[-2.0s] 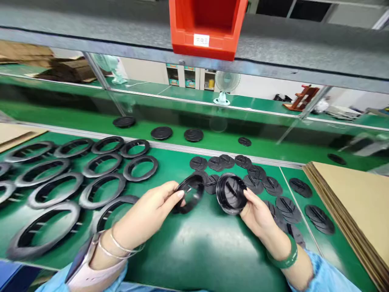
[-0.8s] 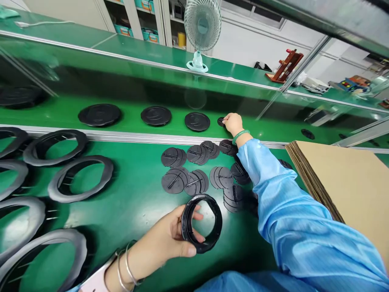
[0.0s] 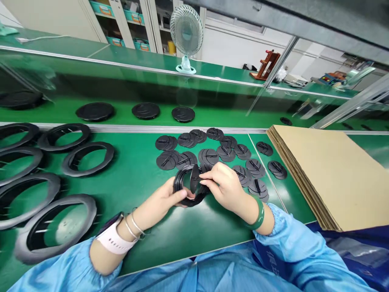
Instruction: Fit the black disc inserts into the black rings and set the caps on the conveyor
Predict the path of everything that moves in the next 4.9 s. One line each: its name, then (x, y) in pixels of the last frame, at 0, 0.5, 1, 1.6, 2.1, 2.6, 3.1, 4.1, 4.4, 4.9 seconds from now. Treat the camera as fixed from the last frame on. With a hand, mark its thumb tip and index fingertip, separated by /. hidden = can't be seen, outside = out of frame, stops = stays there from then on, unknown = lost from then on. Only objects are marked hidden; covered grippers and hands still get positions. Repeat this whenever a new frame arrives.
black ribbed disc insert: (195, 179) (191, 182) (194, 183) (194, 185) (194, 185) (195, 185) (193, 192) (191, 192) (191, 193) (193, 184)
left hand: (190, 191)/(189, 185) (192, 204)/(188, 182) (192, 202)/(185, 183) (192, 203)/(186, 187) (191, 203)/(184, 188) (193, 205)/(185, 184) (190, 194)/(186, 183) (189, 194)/(186, 183) (190, 195)/(187, 182) (120, 162)/(106, 157)
right hand: (204, 179)/(200, 178) (200, 186)/(195, 185) (200, 187)/(193, 187) (200, 187)/(196, 190) (199, 189)/(190, 181) (202, 174)/(200, 166) (197, 180)/(202, 179) (192, 192)/(194, 179) (191, 193)/(195, 180) (199, 174)/(197, 171)

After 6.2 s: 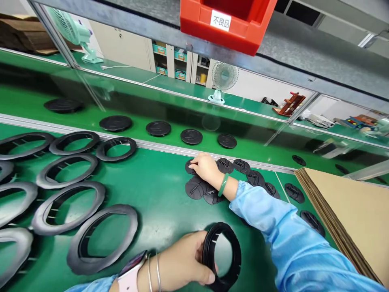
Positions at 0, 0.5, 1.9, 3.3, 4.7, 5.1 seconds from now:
black plastic ring: (221, 256) (216, 222) (226, 223) (227, 228) (227, 228) (246, 182)
black plastic ring: (103, 238) (103, 238) (103, 238) (103, 238) (136, 256) (236, 268)
black ribbed disc insert: (192, 166) (236, 214) (229, 225) (226, 229) (226, 226) (245, 181)
left hand: (212, 287)/(216, 257) (211, 244)/(210, 227) (220, 246)/(211, 225) (217, 230)/(211, 211) (129, 283)/(135, 273) (226, 288)/(223, 263)
right hand: (189, 166)/(189, 164) (237, 212)/(235, 207) (224, 227)/(219, 223) (223, 215)/(226, 213) (233, 207)/(225, 204) (255, 170)/(248, 171)

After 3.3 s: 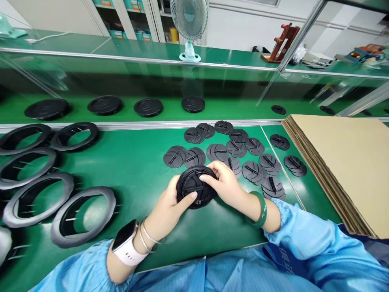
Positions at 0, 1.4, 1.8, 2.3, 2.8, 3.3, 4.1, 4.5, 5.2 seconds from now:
black plastic ring: (197, 187) (192, 189) (220, 141) (220, 100) (211, 105) stops
black plastic ring: (83, 216) (112, 227) (208, 216) (195, 211) (194, 196) (194, 185) (194, 184) (193, 184) (194, 187)
black ribbed disc insert: (197, 187) (192, 188) (220, 140) (220, 99) (211, 105) stops
black ribbed disc insert: (193, 135) (193, 135) (193, 135) (193, 135) (193, 134) (194, 185) (195, 185) (195, 185) (195, 188)
left hand: (195, 191)/(190, 176) (110, 248)/(118, 239) (200, 233)/(203, 215) (189, 222)/(194, 225) (188, 216)/(190, 199) (196, 203)/(189, 184) (195, 204)/(188, 185) (195, 202)/(187, 187) (197, 207)/(186, 178)
right hand: (201, 176)/(205, 174) (206, 167)/(202, 167) (231, 127)/(225, 130) (213, 111)/(212, 109) (193, 134)/(192, 134) (196, 186)/(191, 186) (199, 188)/(192, 185) (200, 188)/(190, 177) (202, 174)/(199, 169)

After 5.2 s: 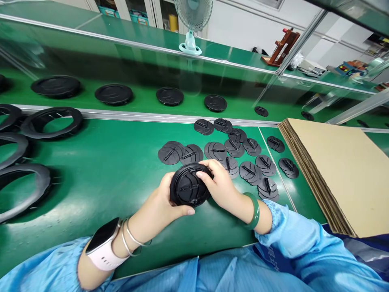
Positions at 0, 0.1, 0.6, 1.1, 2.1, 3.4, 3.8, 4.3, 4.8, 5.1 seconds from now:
black plastic ring: (191, 186) (190, 187) (190, 191) (189, 195) (228, 138) (206, 103) stops
black plastic ring: (52, 122) (52, 122) (52, 122) (52, 122) (163, 173) (195, 198) (197, 197) (168, 172) (167, 169) (186, 186)
black ribbed disc insert: (191, 187) (191, 188) (190, 192) (190, 194) (228, 138) (206, 102) stops
black ribbed disc insert: (204, 127) (204, 127) (204, 127) (204, 127) (204, 127) (193, 128) (212, 168) (202, 178) (202, 178) (197, 181)
left hand: (192, 206)/(182, 176) (190, 199)/(183, 177) (189, 191)/(185, 180) (190, 192)/(186, 182) (155, 199)/(161, 183) (189, 205)/(191, 198) (185, 192)/(194, 194) (154, 165)/(171, 163) (170, 174)/(175, 175) (188, 206)/(184, 183)
right hand: (199, 172)/(197, 167) (198, 173)/(198, 171) (190, 197)/(191, 176) (188, 198)/(190, 177) (237, 132)/(230, 129) (198, 129)/(204, 131) (210, 169)/(216, 169) (203, 181)/(206, 179) (204, 178)/(203, 178) (200, 180)/(199, 178)

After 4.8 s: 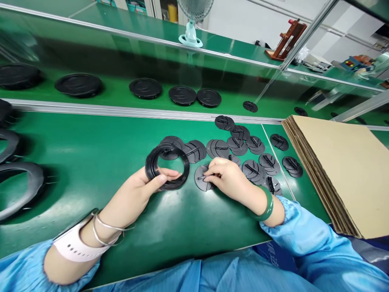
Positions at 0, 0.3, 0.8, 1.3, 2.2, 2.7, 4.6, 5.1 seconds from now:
black plastic ring: (167, 167) (186, 184) (187, 184) (188, 184) (192, 187) (192, 190) (229, 121) (212, 88)
black plastic ring: (13, 190) (13, 190) (13, 190) (13, 190) (13, 190) (13, 190) (194, 208) (193, 200)
black ribbed disc insert: (203, 178) (199, 181) (189, 184) (189, 185) (192, 187) (192, 190) (227, 122) (212, 87)
black ribbed disc insert: (250, 106) (250, 106) (250, 106) (250, 106) (250, 106) (250, 106) (250, 106) (237, 105)
left hand: (170, 174)/(175, 174) (190, 207)/(185, 183) (190, 204)/(183, 178) (190, 204)/(183, 186) (192, 212)/(185, 179) (188, 196)/(184, 185) (188, 217)/(191, 209) unknown
right hand: (206, 177)/(204, 177) (202, 180)/(201, 178) (196, 187)/(191, 189) (193, 188)/(191, 188) (200, 172)/(196, 165) (197, 175)/(201, 174) (229, 118)/(224, 116) (223, 100)/(222, 97)

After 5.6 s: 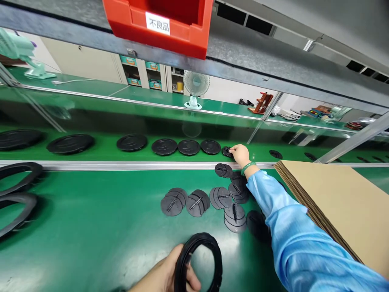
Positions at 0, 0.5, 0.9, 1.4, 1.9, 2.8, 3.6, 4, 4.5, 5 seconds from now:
black plastic ring: (204, 273) (201, 260) (202, 253) (189, 232) (188, 229) (201, 244) (202, 246) (204, 243) (203, 253) (205, 256)
black ribbed disc insert: (227, 152) (206, 253) (203, 251) (217, 246) (215, 229) (206, 247) (204, 248) (200, 242) (200, 255) (201, 256)
right hand: (229, 149)/(230, 150) (217, 240)/(212, 240) (205, 252)/(199, 253) (221, 240)/(212, 242) (214, 230)/(214, 229) (208, 251)/(200, 251) (206, 252)/(195, 239) (208, 237)/(207, 215) (202, 235)/(212, 237) (202, 236)/(214, 237)

